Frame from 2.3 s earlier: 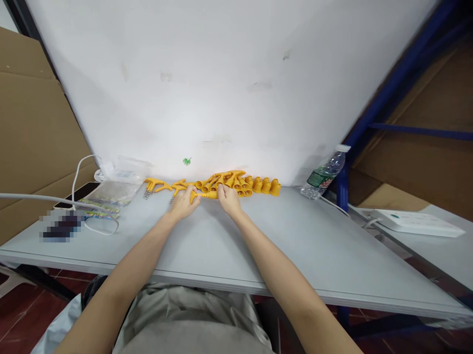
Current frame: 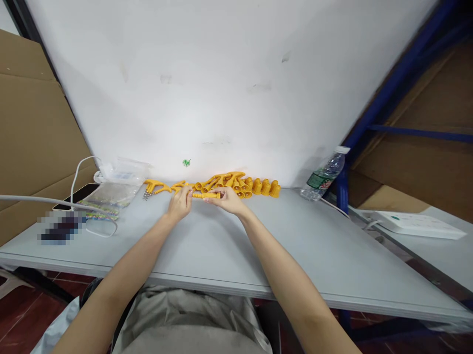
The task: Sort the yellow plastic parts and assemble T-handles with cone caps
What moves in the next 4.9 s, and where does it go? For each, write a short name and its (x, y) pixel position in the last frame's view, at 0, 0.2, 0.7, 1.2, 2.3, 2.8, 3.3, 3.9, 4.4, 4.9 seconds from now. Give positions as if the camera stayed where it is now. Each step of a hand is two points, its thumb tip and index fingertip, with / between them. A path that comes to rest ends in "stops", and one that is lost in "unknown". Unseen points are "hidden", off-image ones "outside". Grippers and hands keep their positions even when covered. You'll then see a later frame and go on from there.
yellow T-handle with cone cap: (204, 195) (204, 195) (202, 188) (218, 176) hidden hidden hidden hidden hidden hidden
yellow T-handle corkscrew: hidden hidden hidden hidden hidden (184, 188) (181, 175) (182, 189) (180, 188) (185, 190)
yellow cone cap: hidden hidden hidden hidden hidden hidden (256, 187) (258, 185) (210, 189) (206, 193)
left hand: (190, 191)/(192, 192) (191, 192)/(192, 192) (185, 186)/(181, 176) (188, 188)/(188, 182) (193, 195)/(196, 190) (186, 192)/(186, 190) (180, 177)/(182, 181) (184, 184)/(180, 184) (176, 184)/(181, 188) (181, 182)/(186, 189)
right hand: (203, 200)/(205, 200) (202, 198)/(208, 202) (208, 189)/(208, 190) (218, 179)/(214, 176) (266, 187)/(267, 178) (268, 193)/(264, 190) (252, 189)/(247, 188) (254, 185)/(254, 180) (209, 191)/(212, 186) (207, 199)/(208, 189)

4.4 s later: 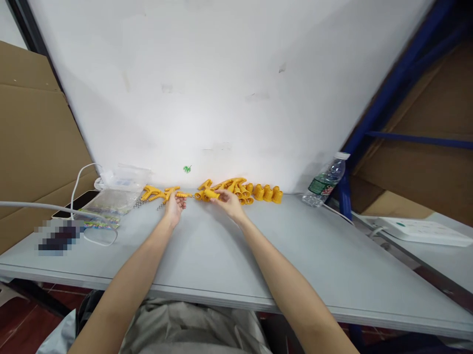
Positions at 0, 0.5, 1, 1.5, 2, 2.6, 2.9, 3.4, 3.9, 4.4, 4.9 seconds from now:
yellow T-handle corkscrew: (181, 195) (186, 196) (193, 200) stops
left hand: (177, 190)/(181, 194) (181, 188)/(186, 195) (189, 193)/(189, 192) (191, 205)/(194, 197) (193, 205)/(195, 201) (193, 204)/(196, 199) (192, 204)/(194, 200) (197, 204)/(193, 201) stops
right hand: (210, 197)/(213, 192) (208, 205)/(209, 195) (211, 203)/(211, 195) (215, 197)/(211, 198) (216, 193)/(221, 209) (216, 190)/(222, 206) (214, 195)/(212, 196) (214, 201)/(212, 197) (216, 190)/(218, 205) (214, 197)/(214, 199) (213, 196)/(215, 202)

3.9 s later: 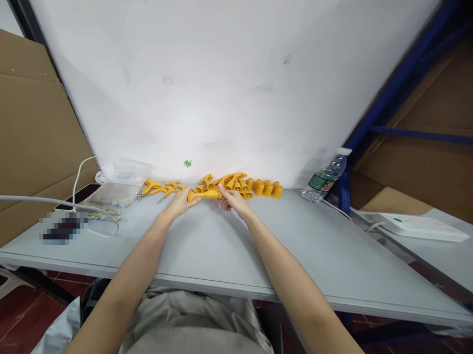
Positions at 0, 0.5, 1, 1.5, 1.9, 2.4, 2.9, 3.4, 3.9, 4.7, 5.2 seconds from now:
yellow T-handle corkscrew: (194, 196) (194, 195) (194, 195) (194, 195) (200, 186) (198, 175) (193, 179) (197, 182) hidden hidden hidden
yellow cone cap: (213, 194) (211, 192) (210, 192) (211, 194) (215, 189) (206, 184) hidden hidden hidden hidden hidden
left hand: (199, 199)/(195, 195) (199, 199)/(194, 194) (198, 199)/(195, 195) (198, 199)/(196, 194) (187, 196)/(187, 189) (184, 200)/(182, 191) (184, 200)/(182, 191) (182, 195)/(183, 191) (131, 198)/(117, 198) (127, 192)/(116, 189) (117, 189)/(104, 187)
right hand: (217, 185)/(218, 200) (215, 192)/(215, 194) (214, 191)/(216, 197) (214, 189)/(215, 194) (218, 185)/(222, 186) (201, 185)/(201, 177) (190, 192)/(188, 190) (194, 193)/(188, 187) (218, 200)/(209, 193) (220, 202)/(213, 196) (221, 202)/(213, 196)

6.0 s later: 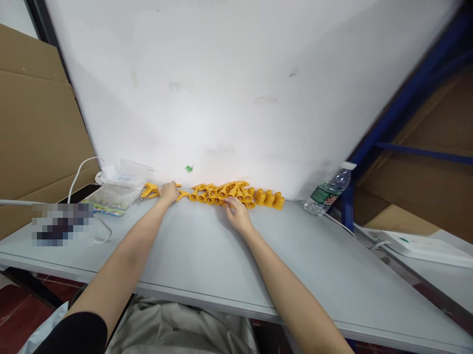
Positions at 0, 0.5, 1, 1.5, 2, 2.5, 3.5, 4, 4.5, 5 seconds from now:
yellow T-handle corkscrew: (174, 187) (177, 178) (164, 186) (175, 196) (175, 195) (172, 196) (183, 196) (184, 196) (191, 197) (192, 197)
yellow cone cap: hidden hidden (260, 199) (259, 200) (260, 196) (259, 185) (212, 202) stops
left hand: (176, 190)/(177, 187) (175, 180)/(175, 177) (176, 189)/(174, 188) (178, 191)/(179, 192) (178, 189)/(178, 193) (176, 191)/(178, 191) (176, 193)/(178, 188) (177, 193)/(179, 189) (186, 192)/(186, 186) (188, 192)/(188, 185)
right hand: (227, 204)/(220, 200) (245, 199)/(239, 193) (261, 200)/(259, 198) (257, 195)/(253, 198) (262, 195)/(263, 190) (253, 185)/(260, 180) (214, 208)/(211, 198) (213, 206)/(210, 196) (210, 206)/(210, 194) (214, 198)/(215, 209)

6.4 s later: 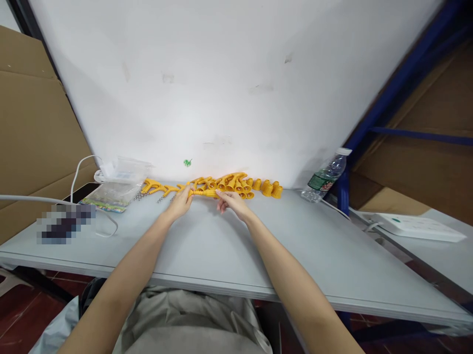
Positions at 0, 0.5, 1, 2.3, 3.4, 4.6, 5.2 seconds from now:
yellow T-handle corkscrew: (195, 193) (193, 192) (193, 192) (195, 193) (198, 194) (203, 176) (203, 177)
left hand: (195, 196)/(194, 190) (196, 194)/(195, 192) (197, 194)/(195, 192) (200, 195)/(197, 193) (201, 197)/(200, 193) (182, 197)/(185, 194) (183, 198)/(186, 195)
right hand: (214, 189)/(216, 202) (215, 192)/(214, 184) (215, 190)/(216, 189) (217, 182)/(222, 198) (219, 185)/(222, 199) (201, 187)/(201, 181) (229, 172)/(231, 166)

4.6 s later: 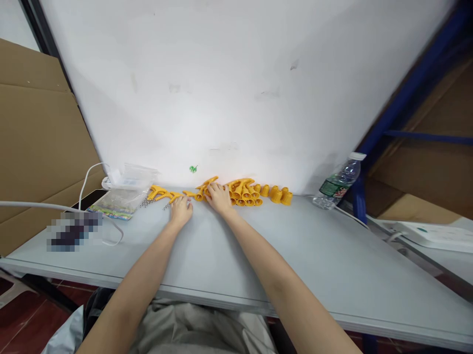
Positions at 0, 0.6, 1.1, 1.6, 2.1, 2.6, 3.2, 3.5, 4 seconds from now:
yellow T-handle corkscrew: (188, 196) (188, 196) (188, 196) (188, 196) (187, 197) (187, 201) (199, 210) stops
yellow cone cap: hidden hidden hidden (282, 188) (248, 176) (231, 197) (230, 198) (228, 198) (224, 205)
left hand: (188, 204)/(191, 201) (189, 205)/(192, 202) (190, 204)/(193, 201) (182, 204)/(185, 199) (182, 203)/(184, 200) (181, 194)/(180, 187) (192, 205)/(194, 207) (200, 212)/(193, 206) (197, 211)/(193, 207)
right hand: (207, 194)/(206, 188) (235, 179)/(238, 172) (271, 201)/(270, 197) (273, 195)/(273, 189) (245, 184)/(241, 174) (227, 198)/(224, 192) (226, 198)/(223, 193) (224, 202)/(228, 194) (227, 207)/(227, 198)

